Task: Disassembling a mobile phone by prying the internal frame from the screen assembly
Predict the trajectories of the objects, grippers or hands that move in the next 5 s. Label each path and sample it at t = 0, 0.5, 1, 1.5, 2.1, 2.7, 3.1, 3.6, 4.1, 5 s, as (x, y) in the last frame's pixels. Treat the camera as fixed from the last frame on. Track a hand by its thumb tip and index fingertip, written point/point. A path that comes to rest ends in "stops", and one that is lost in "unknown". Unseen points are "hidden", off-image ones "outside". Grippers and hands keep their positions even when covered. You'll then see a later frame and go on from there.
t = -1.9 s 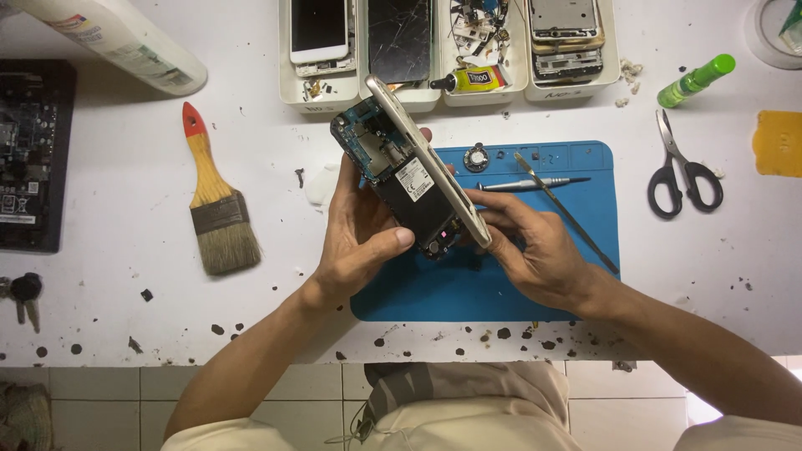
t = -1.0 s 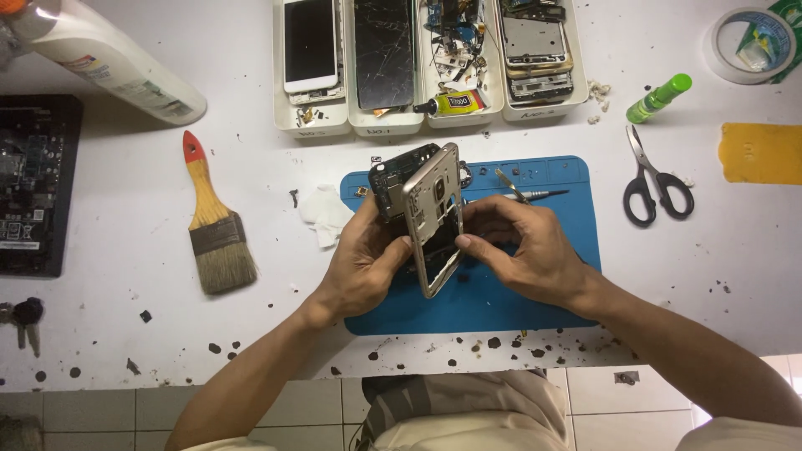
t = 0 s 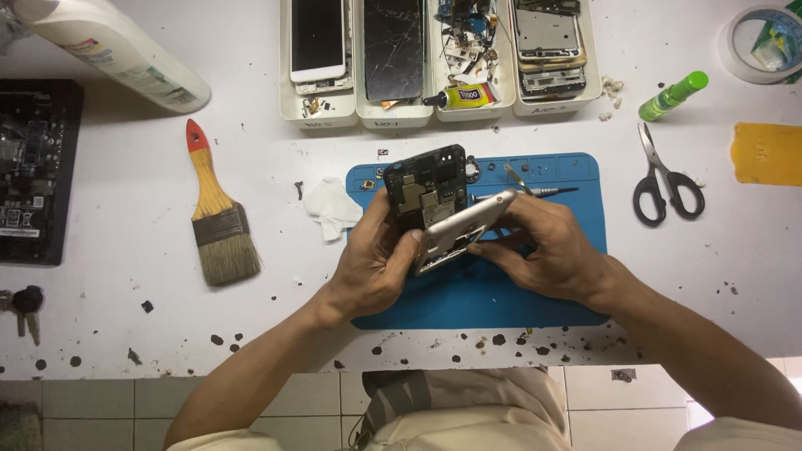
silver phone internal frame: (464, 232) (434, 210) (431, 207) (440, 207) (469, 174) (446, 198) (463, 201) (495, 198) stops
phone screen assembly with circuit board: (429, 199) (429, 212) (429, 212) (437, 211) (444, 184) (426, 200) (440, 201) (434, 198) stops
left hand: (415, 232)/(427, 186) (392, 220)/(399, 149) (412, 222)/(402, 150) (394, 201)/(407, 157) (362, 181)/(392, 160) (435, 237)/(429, 171) (463, 276)/(431, 167) (433, 252)/(439, 185) (428, 248)/(439, 183) (416, 246)/(433, 184)
right hand: (486, 244)/(481, 223) (473, 247)/(470, 214) (475, 238)/(465, 217) (480, 236)/(467, 204) (503, 200)/(479, 181) (475, 229)/(454, 203) (468, 285)/(451, 205) (520, 261)/(467, 207) (527, 251)/(467, 203) (528, 251)/(469, 200)

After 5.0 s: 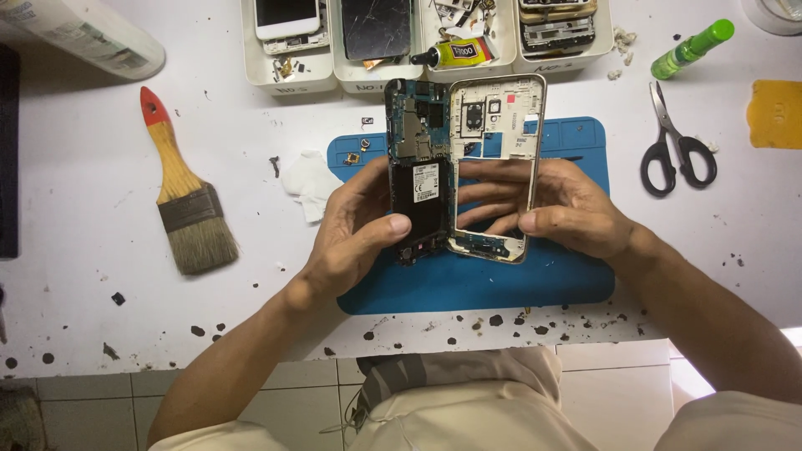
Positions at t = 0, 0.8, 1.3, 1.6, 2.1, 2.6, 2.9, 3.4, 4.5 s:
silver phone internal frame: (496, 168) (491, 170) (483, 171) (483, 181) (459, 208) (422, 209) (420, 205) (420, 188) (426, 169)
phone screen assembly with circuit board: (419, 169) (410, 172) (407, 166) (414, 166) (396, 187) (382, 185) (389, 190) (412, 195) (414, 177)
left hand: (406, 227)/(424, 154) (390, 228)/(414, 145) (397, 223)/(414, 148) (405, 212)/(423, 166) (440, 206)/(398, 168) (434, 213)/(404, 173) (441, 216)/(416, 166) (373, 175)/(405, 129) (428, 211)/(418, 132)
right hand: (530, 227)/(463, 170) (528, 234)/(461, 173) (514, 247)/(464, 162) (488, 274)/(465, 167) (451, 305)/(444, 199) (448, 246)/(442, 189) (453, 244)/(449, 189) (461, 229)/(460, 168) (469, 225)/(460, 168)

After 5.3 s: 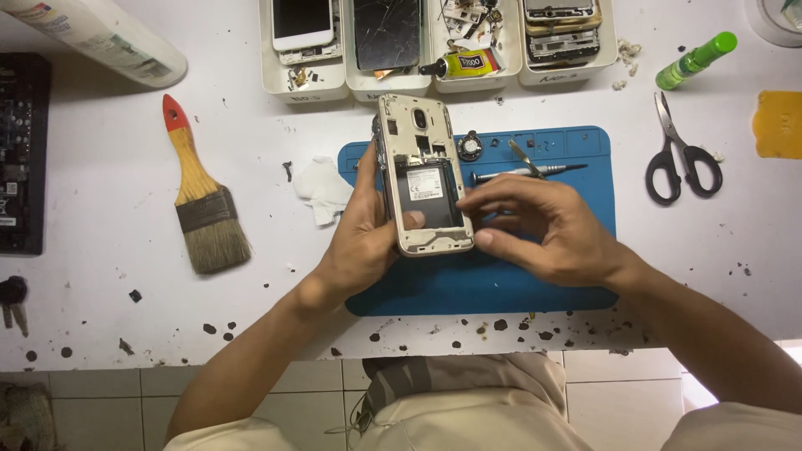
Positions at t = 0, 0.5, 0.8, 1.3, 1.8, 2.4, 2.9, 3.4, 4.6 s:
silver phone internal frame: (425, 175) (469, 173) (506, 167) (487, 170) (481, 191) (483, 198) (489, 212) (485, 213) (480, 227)
phone screen assembly with circuit board: (420, 182) (436, 187) (459, 185) (455, 205) (449, 216) (437, 215) (441, 234) (439, 232) (439, 225)
left hand: (424, 212)/(393, 128) (415, 248)/(391, 131) (467, 238)/(415, 150) (476, 254)/(420, 158) (479, 268)/(421, 142) (449, 259)/(404, 147) (451, 269)/(419, 172) (453, 271)/(414, 170) (461, 272)/(422, 156)
right hand: (479, 234)/(461, 198) (489, 231)/(491, 209) (524, 220)/(522, 196) (507, 217)/(504, 195) (504, 211)/(495, 195) (502, 218)/(499, 208) (506, 244)/(501, 166) (503, 240)/(500, 166) (503, 231)/(491, 164)

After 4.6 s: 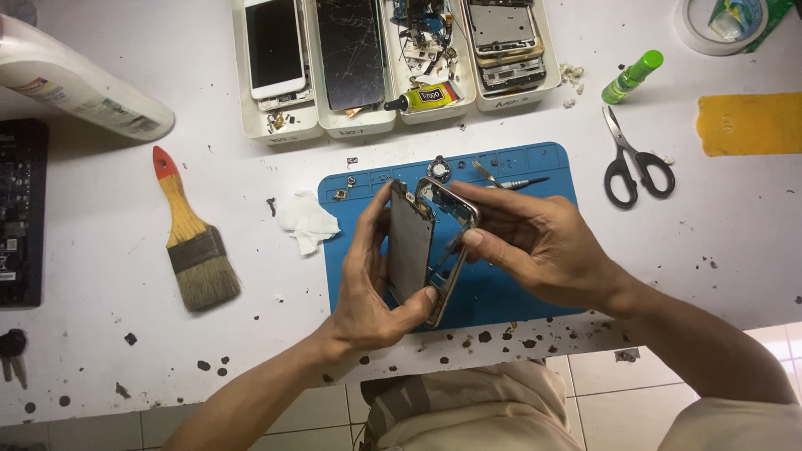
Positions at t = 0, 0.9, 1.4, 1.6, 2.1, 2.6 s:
silver phone internal frame: (449, 244) (437, 223) (421, 221) (415, 235) (374, 237) (368, 227)
phone screen assembly with circuit board: (410, 246) (421, 261) (377, 226) (375, 233) (355, 223) (365, 221)
left hand: (431, 287)/(390, 184) (422, 277)/(389, 239) (387, 270)/(350, 155) (371, 279)/(361, 156) (340, 255)/(378, 172) (329, 228)/(397, 186)
right hand: (470, 246)/(453, 186) (470, 254)/(450, 207) (505, 251)/(485, 192) (530, 241)/(531, 209) (531, 230)/(531, 208) (528, 227)/(527, 204)

